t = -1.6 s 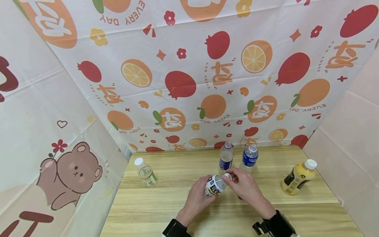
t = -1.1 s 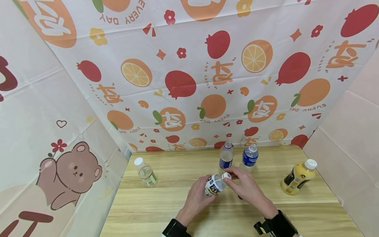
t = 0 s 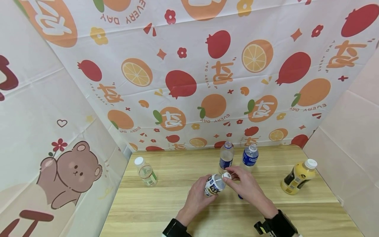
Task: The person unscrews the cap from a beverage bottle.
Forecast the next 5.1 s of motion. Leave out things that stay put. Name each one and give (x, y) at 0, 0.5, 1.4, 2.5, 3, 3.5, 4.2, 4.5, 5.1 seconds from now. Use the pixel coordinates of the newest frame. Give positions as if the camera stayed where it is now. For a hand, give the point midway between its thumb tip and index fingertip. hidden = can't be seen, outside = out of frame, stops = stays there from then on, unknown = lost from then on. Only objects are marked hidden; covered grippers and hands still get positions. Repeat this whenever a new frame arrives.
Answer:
clear bottle with white and black label: (214, 186) (214, 186) (211, 186) (206, 185) (206, 186) (206, 186) (203, 184) (201, 178) (197, 168)
small white printed bottle cap: (227, 176) (227, 176) (231, 176) (229, 191) (229, 193) stops
left hand: (213, 189) (213, 189) (209, 190) (206, 190) (206, 190) (206, 190) (203, 187) (201, 181) (199, 169)
right hand: (223, 177) (224, 179) (228, 179) (227, 195) (227, 197) (227, 198) (226, 197) (230, 191) (237, 192)

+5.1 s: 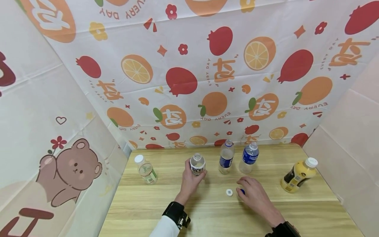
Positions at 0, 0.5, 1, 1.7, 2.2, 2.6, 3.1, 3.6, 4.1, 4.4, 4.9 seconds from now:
clear bottle with white and black label: (197, 167) (198, 158) stops
clear bottle with green label: (147, 171) (147, 171) (147, 171) (147, 171) (147, 171) (147, 171) (147, 171) (145, 169) (154, 167) (168, 168) (190, 175)
plain white bottle cap: (139, 159) (139, 159) (139, 159) (139, 159) (139, 159) (139, 159) (139, 159) (139, 159) (152, 156) (171, 157) (199, 165)
left hand: (199, 168) (199, 160) (200, 159) (192, 161) (172, 174) (148, 179) (139, 176) (139, 171) (151, 169) (167, 169) (189, 176)
right hand: (237, 190) (236, 192) (233, 193) (231, 186) (226, 183) (223, 183) (223, 184) (225, 183) (226, 179) (225, 177) (224, 173)

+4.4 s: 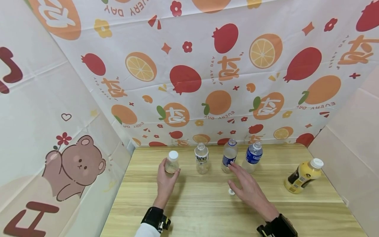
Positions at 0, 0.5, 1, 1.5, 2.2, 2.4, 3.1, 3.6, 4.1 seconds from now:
clear bottle with green label: (171, 166) (192, 174) (207, 181) (211, 184) (210, 184) (210, 185) (210, 186) (210, 185) (209, 182)
plain white bottle cap: (174, 155) (201, 164) (220, 172) (225, 175) stops
left hand: (169, 167) (192, 174) (208, 183) (212, 186) (211, 187) (211, 187) (212, 188) (211, 187) (210, 184)
right hand: (228, 176) (227, 172) (223, 171) (221, 174) (221, 176) (221, 177) (221, 177) (222, 177) (221, 174)

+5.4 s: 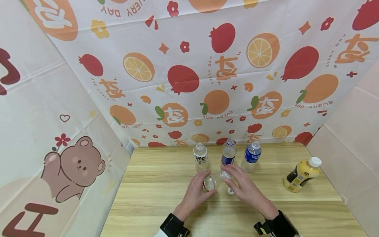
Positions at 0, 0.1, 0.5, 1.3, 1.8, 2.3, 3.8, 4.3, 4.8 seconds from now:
clear bottle with green label: (211, 182) (211, 182) (211, 183) (213, 185) (212, 184) (207, 183) (193, 185) (191, 186) (190, 183)
plain white bottle cap: (226, 175) (226, 175) (227, 176) (230, 176) (230, 175) (232, 174) (219, 187) (217, 190) (217, 190)
left hand: (212, 185) (212, 185) (212, 186) (214, 188) (212, 187) (207, 186) (194, 188) (191, 188) (189, 185)
right hand: (222, 176) (222, 177) (223, 180) (224, 176) (226, 177) (229, 176) (216, 190) stops

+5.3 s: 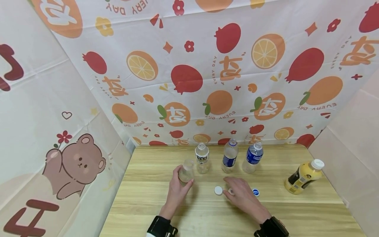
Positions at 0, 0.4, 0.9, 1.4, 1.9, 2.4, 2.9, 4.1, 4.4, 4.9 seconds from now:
clear bottle with green label: (186, 173) (183, 164) (183, 161) (181, 160) (181, 163) stops
left hand: (185, 175) (182, 167) (181, 163) (179, 162) (177, 167) (173, 178) (173, 180) stops
right hand: (223, 189) (226, 190) (229, 190) (229, 190) (236, 184) (259, 171) (299, 160) (313, 168) (310, 173) (310, 170)

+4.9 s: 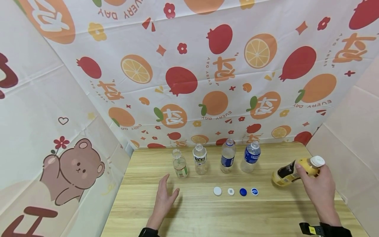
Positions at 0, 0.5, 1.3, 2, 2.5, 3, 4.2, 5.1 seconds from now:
yellow juice bottle with black label and white cap: (296, 172) (283, 169) (250, 175) (228, 176) (224, 176) (221, 177) (214, 182) (213, 185)
left hand: (170, 185) (175, 183) (198, 183) (219, 179) (224, 179) (221, 179) (214, 185) (214, 189)
right hand: (307, 168) (296, 165) (262, 166) (239, 167) (227, 172) (224, 173) (226, 176) (224, 177)

